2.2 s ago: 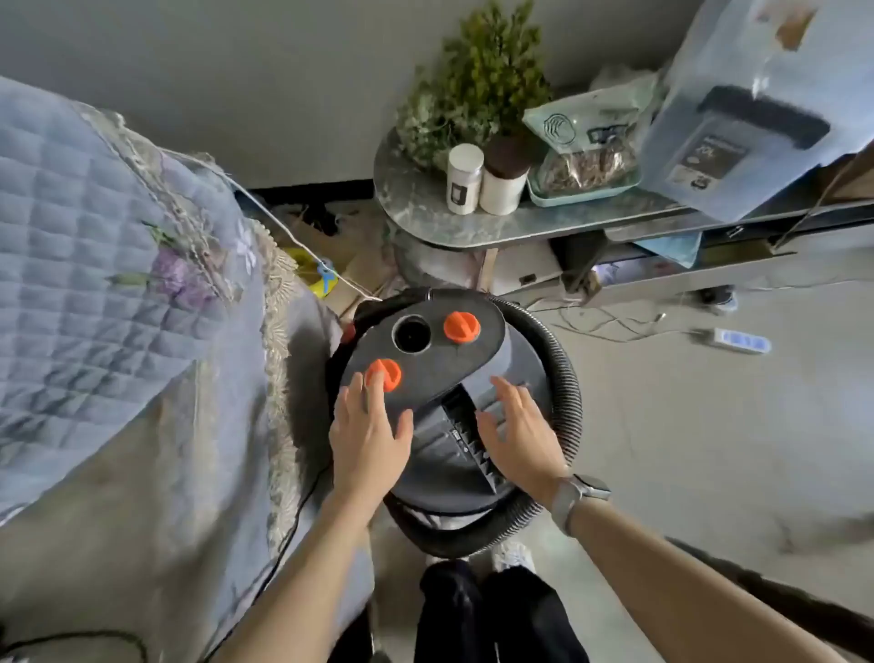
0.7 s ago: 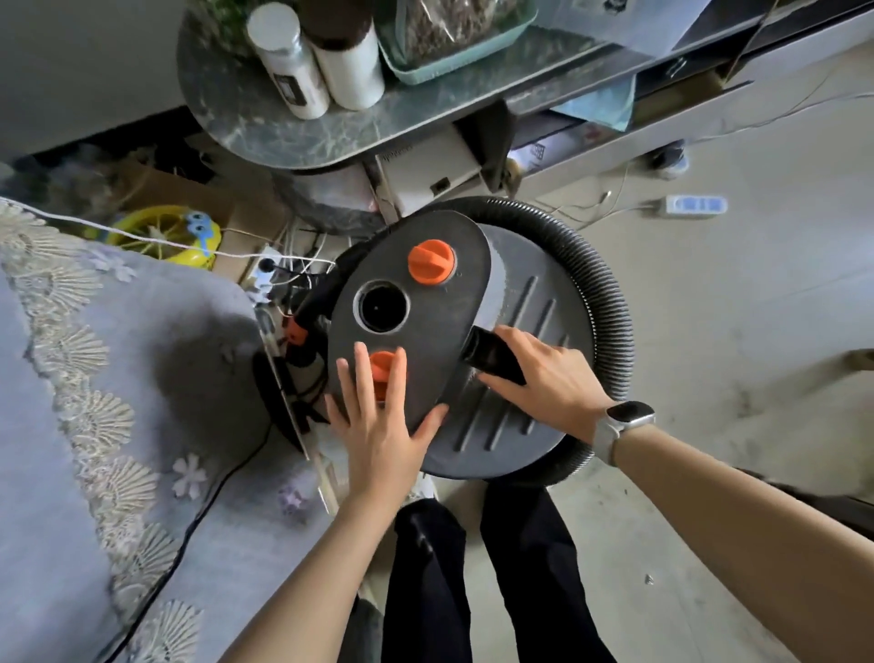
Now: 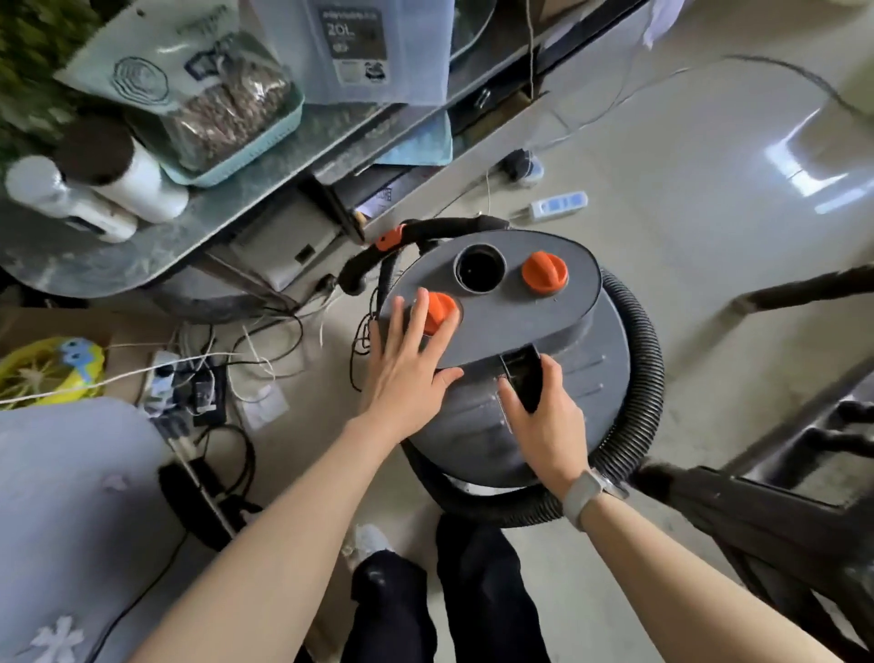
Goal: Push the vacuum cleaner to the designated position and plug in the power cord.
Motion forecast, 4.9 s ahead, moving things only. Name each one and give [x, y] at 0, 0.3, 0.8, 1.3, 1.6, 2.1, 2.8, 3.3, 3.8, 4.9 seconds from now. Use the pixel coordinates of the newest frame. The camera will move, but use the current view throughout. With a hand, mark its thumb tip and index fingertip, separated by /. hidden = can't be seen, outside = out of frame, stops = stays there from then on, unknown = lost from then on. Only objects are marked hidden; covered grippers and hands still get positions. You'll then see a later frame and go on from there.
gray canister vacuum cleaner: [503, 353] [549, 314] [548, 207] [527, 172] [530, 155] [540, 141] [528, 142] [528, 145] [528, 169] [528, 169]
black power cord with plug: [362, 342] [362, 342] [362, 342] [362, 342] [362, 342] [362, 342] [362, 342] [362, 342] [362, 342] [490, 173]
left hand: [455, 367]/[451, 305] [496, 297]/[515, 241] [500, 142]/[532, 119] [491, 119]/[504, 93] [583, 148]/[579, 131] [648, 124]/[644, 90] [622, 36]/[599, 25] [585, 40]/[559, 46] [626, 63]/[593, 56] [562, 113]/[556, 119]
right hand: [498, 380]/[527, 356] [538, 325]/[567, 321] [527, 187]/[553, 200] [506, 160]/[527, 165] [624, 212]/[624, 213] [746, 178]/[741, 172] [703, 8]/[679, 7] [633, 5]/[602, 21] [603, 48]/[577, 57] [606, 80]/[574, 86]

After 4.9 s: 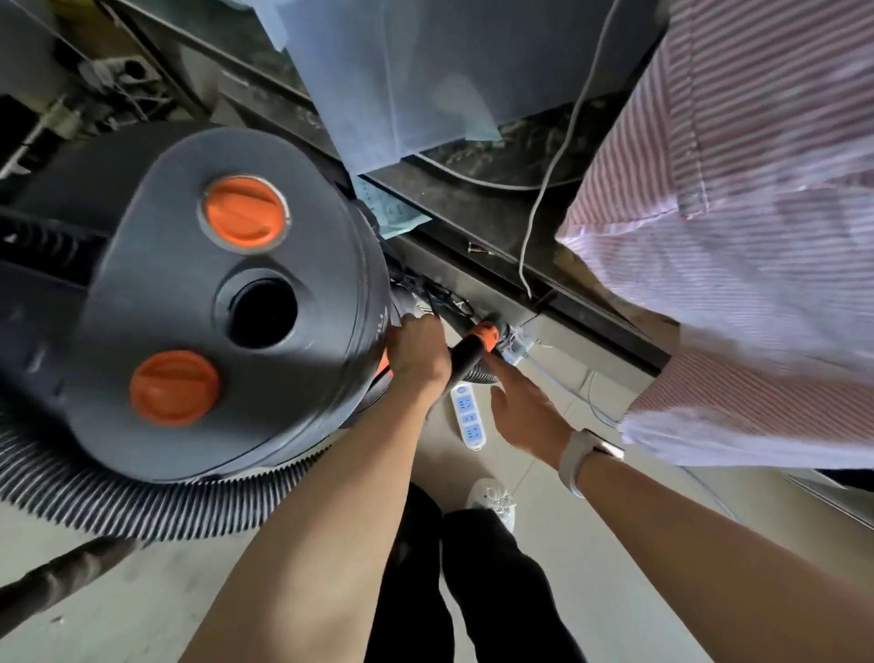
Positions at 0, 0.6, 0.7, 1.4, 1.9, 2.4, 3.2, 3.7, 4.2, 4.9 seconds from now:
gray canister vacuum cleaner: [205, 301] [205, 301] [205, 301] [205, 301] [205, 301] [205, 301] [200, 301] [173, 348] [101, 422] [72, 433]
black ribbed suction hose with nozzle: [123, 509] [123, 509] [123, 509] [123, 509] outside outside outside stops
black power cord with plug: [423, 301] [385, 389] [364, 430] [225, 519] [161, 474] [166, 496] hidden hidden [101, 235] [50, 216]
left hand: [431, 341]/[431, 338] [364, 415]/[361, 425] [330, 435]/[318, 452] [152, 592]/[194, 549] [28, 487]/outside [83, 477]/[63, 462] [171, 274]/[149, 218] [79, 310]/[98, 328] outside/[13, 361] outside
right hand: [498, 384]/[482, 344] [419, 416]/[380, 348] [382, 425]/[356, 394] [305, 453]/[305, 455] [155, 442]/[193, 435] [180, 452]/[214, 469] [231, 213]/[219, 169] [169, 244]/[171, 210] [180, 262]/[191, 245] [63, 195]/[57, 223]

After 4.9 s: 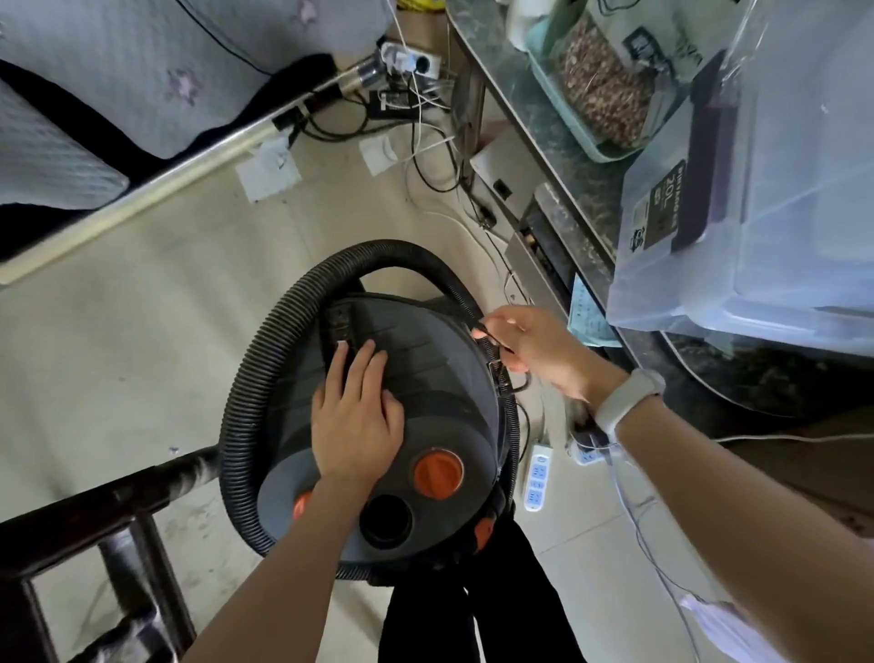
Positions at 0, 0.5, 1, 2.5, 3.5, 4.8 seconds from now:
gray canister vacuum cleaner: [385, 431] [401, 353] stops
black ribbed suction hose with nozzle: [262, 362] [262, 362] [224, 365] [364, 405] [705, 324] [705, 324]
black power cord with plug: [471, 325] [389, 305] [378, 317] [149, 413] [220, 533] outside
left hand: [386, 391]/[380, 360] [301, 364]/[246, 331] [286, 371]/[272, 350] [266, 354]/[275, 360] [146, 589]/[150, 602] outside
right hand: [486, 318]/[472, 331] [442, 310]/[437, 348] [408, 327]/[389, 319] [376, 384]/[404, 316] [324, 501]/[341, 478] outside

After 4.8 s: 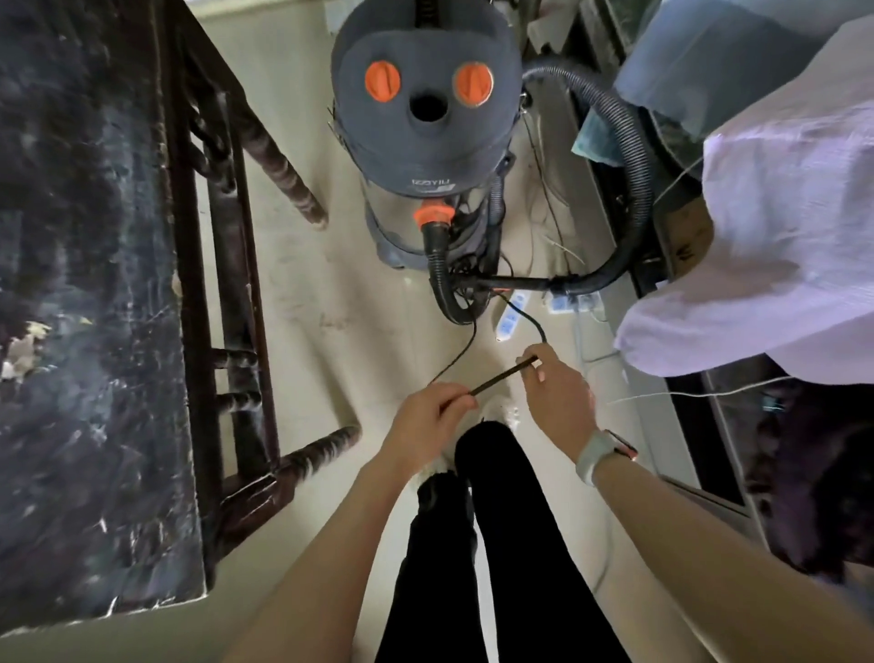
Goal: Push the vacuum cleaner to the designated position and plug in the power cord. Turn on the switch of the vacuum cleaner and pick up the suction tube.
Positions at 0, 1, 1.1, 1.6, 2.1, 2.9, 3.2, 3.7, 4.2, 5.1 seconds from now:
gray canister vacuum cleaner: [426, 123] [426, 123] [426, 123] [426, 123] [426, 123] [426, 123] [426, 123] [426, 123] [426, 123] [425, 82]
black power cord with plug: [501, 376] [469, 436] [464, 439] [505, 327] [504, 328] [513, 327] [514, 327] [527, 323] [464, 273] [464, 273]
slim white and blue power strip: [511, 316] [511, 316] [511, 316] [511, 316] [511, 316] [511, 316] [511, 316] [532, 311] [531, 313] [531, 318]
left hand: [469, 400]/[476, 407] [478, 352]/[481, 340] [478, 352]/[480, 340] [480, 347]/[483, 335] [485, 349]/[486, 334] [503, 358]/[505, 335] [502, 359]/[505, 335] [487, 360]/[489, 355] [471, 321]/[470, 306] [415, 119]/[389, 43]
right hand: [525, 367]/[518, 365] [540, 383]/[543, 381] [532, 379]/[536, 372] [521, 332]/[519, 329] [515, 333]/[513, 324] [522, 325]/[521, 323] [521, 329]/[522, 334] [529, 322]/[532, 320] [507, 291]/[501, 273] [437, 128]/[457, 56]

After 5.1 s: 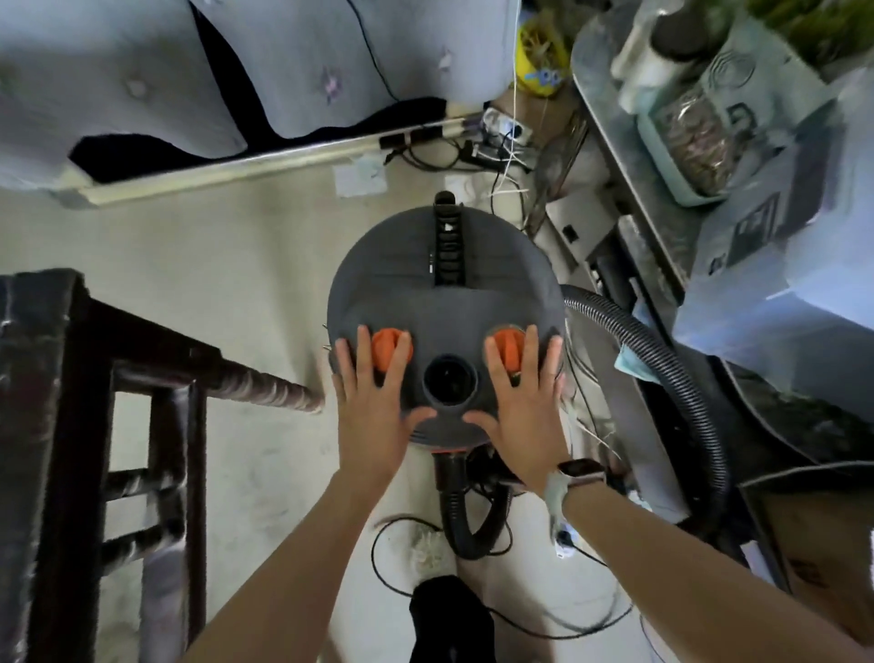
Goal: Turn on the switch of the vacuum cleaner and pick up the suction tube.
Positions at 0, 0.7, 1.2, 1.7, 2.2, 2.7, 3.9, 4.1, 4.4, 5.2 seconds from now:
gray canister vacuum cleaner: [445, 325] [424, 198] stops
black ribbed suction hose with nozzle: [669, 369] [669, 369] [669, 369] [555, 358] [599, 377] [593, 428] [599, 463] [589, 449] [504, 367] [446, 172]
left hand: [437, 416]/[404, 335] [401, 231]/[368, 166] [420, 374]/[374, 353] [403, 376]/[386, 373] [496, 480]/[465, 499] [453, 468]/[434, 468] [480, 501]/[452, 429] [469, 466]/[448, 429] [421, 439]/[400, 421] [416, 327]/[398, 318]
right hand: [465, 422]/[491, 340] [433, 241]/[445, 177] [556, 356]/[565, 309] [546, 370]/[558, 348] [580, 307]/[592, 308] [593, 350]/[620, 323] [495, 431]/[507, 439] [509, 419]/[490, 410] [523, 317]/[532, 309] [463, 405]/[454, 357]

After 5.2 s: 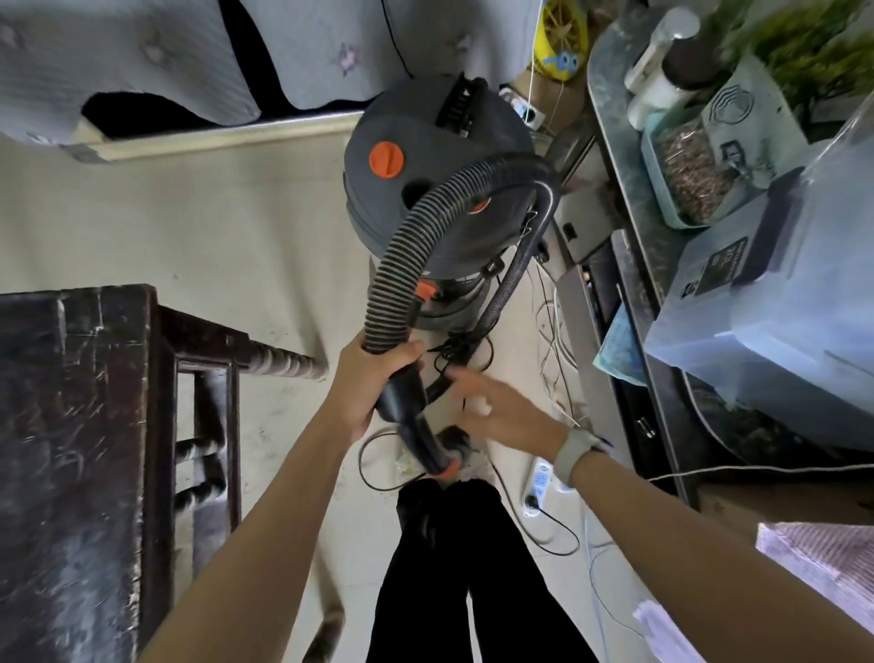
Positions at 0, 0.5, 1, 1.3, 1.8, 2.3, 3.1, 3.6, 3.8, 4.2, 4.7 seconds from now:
black ribbed suction hose with nozzle: [457, 191] [436, 280] [412, 358] [420, 421] [412, 404] [438, 363] [381, 329] [374, 384] [408, 399] [536, 392] [481, 427]
left hand: [426, 352]/[411, 341] [387, 400]/[374, 386] [316, 301]/[349, 325] [335, 328]/[329, 332] [349, 317]/[331, 305] [379, 307]/[362, 293] [320, 234]/[351, 252] [393, 370]/[379, 320] [423, 423]/[402, 348] [348, 370]/[353, 367] [323, 300]/[331, 309]
right hand: [458, 411]/[453, 368] [478, 280]/[480, 236] [409, 391]/[428, 357] [434, 327]/[435, 311] [397, 258]/[382, 194] [462, 227]/[419, 189] [370, 369]/[383, 357] [404, 223]/[381, 250] [357, 190]/[372, 211] [417, 352]/[422, 329] [374, 363]/[391, 363]

